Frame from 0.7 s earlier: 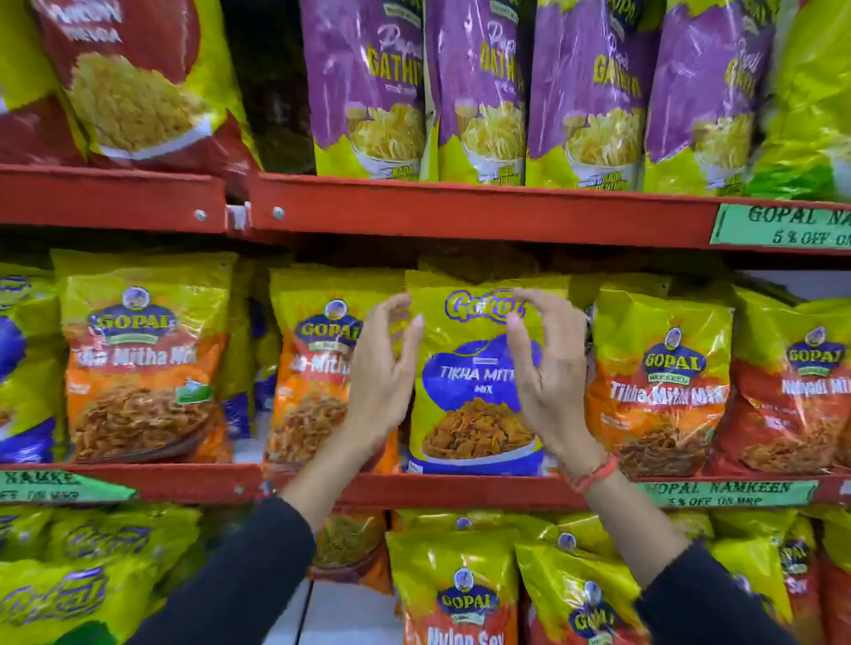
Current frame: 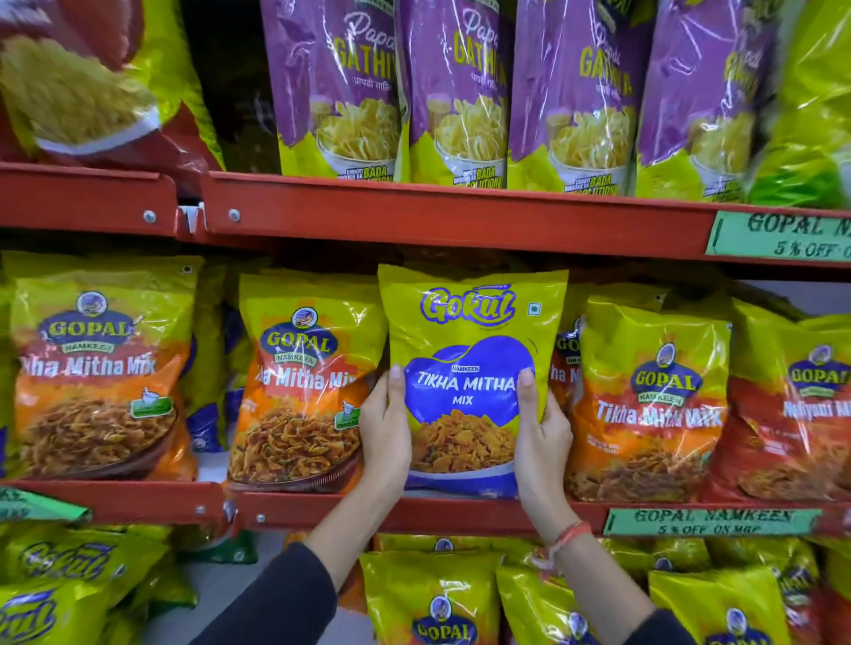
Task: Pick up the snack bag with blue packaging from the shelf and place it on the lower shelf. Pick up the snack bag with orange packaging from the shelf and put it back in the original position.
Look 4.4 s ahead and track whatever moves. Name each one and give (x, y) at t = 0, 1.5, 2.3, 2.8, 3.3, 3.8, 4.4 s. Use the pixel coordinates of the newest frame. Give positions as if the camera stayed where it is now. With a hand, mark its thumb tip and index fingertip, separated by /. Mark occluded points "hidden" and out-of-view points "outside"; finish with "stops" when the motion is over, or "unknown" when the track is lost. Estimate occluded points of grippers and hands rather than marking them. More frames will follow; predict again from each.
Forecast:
blue and yellow Gokul Tikha Mitha Mix bag: (467, 383) outside outside stops
orange and yellow Gopal Tikha Mitha Mix bag: (100, 368) (100, 368) (100, 368) (72, 364) (135, 415) (461, 370) (467, 385)
left hand: (399, 368)/(422, 373) (194, 642)/outside outside/(11, 391) outside/(27, 368) (31, 432)/(84, 412) (394, 385)/(403, 368) (401, 399)/(401, 384)
right hand: (528, 374)/(515, 365) outside (149, 395)/(195, 368) (86, 423)/(132, 392) (147, 489)/(202, 443) (500, 423)/(523, 386) (502, 419)/(516, 404)

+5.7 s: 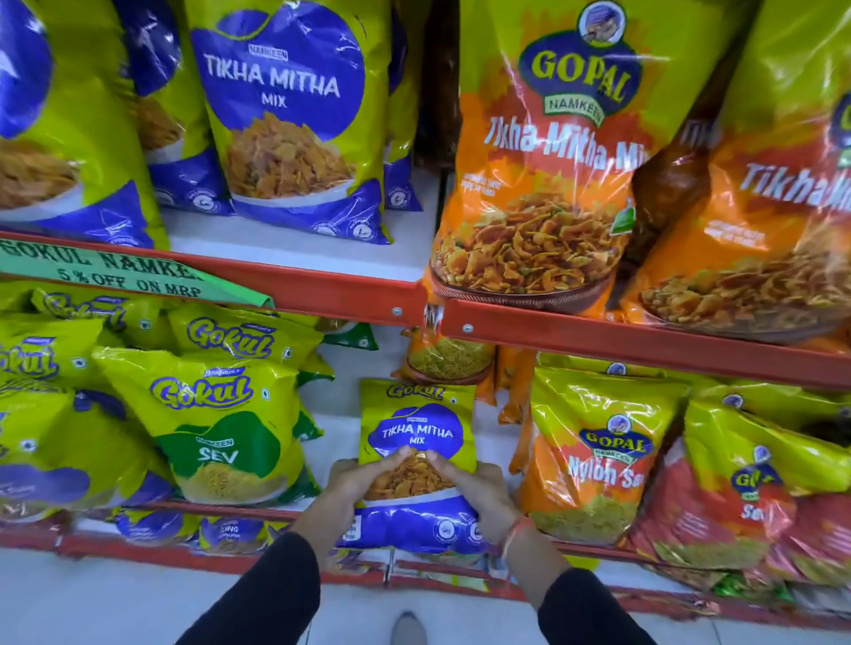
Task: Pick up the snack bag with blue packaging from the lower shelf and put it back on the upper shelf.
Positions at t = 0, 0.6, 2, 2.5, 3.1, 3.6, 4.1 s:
blue and yellow Gokul Tikha Mitha Mix bag: (415, 465) (410, 475) (304, 133) (303, 114) (282, 110) (273, 117) (273, 117)
orange and yellow Gopal Tikha Mitha Mix bag: (771, 180) (771, 180) (771, 180) (771, 180) (771, 180) (795, 195) (775, 193)
left hand: (414, 452)/(388, 472) (348, 489)/(342, 503) outside (219, 99)/outside (313, 170)/(302, 82) outside (845, 163)/outside
right hand: (423, 458)/(434, 470) (432, 521)/(449, 524) outside (241, 121)/(290, 10) (470, 207)/(512, 111) outside outside

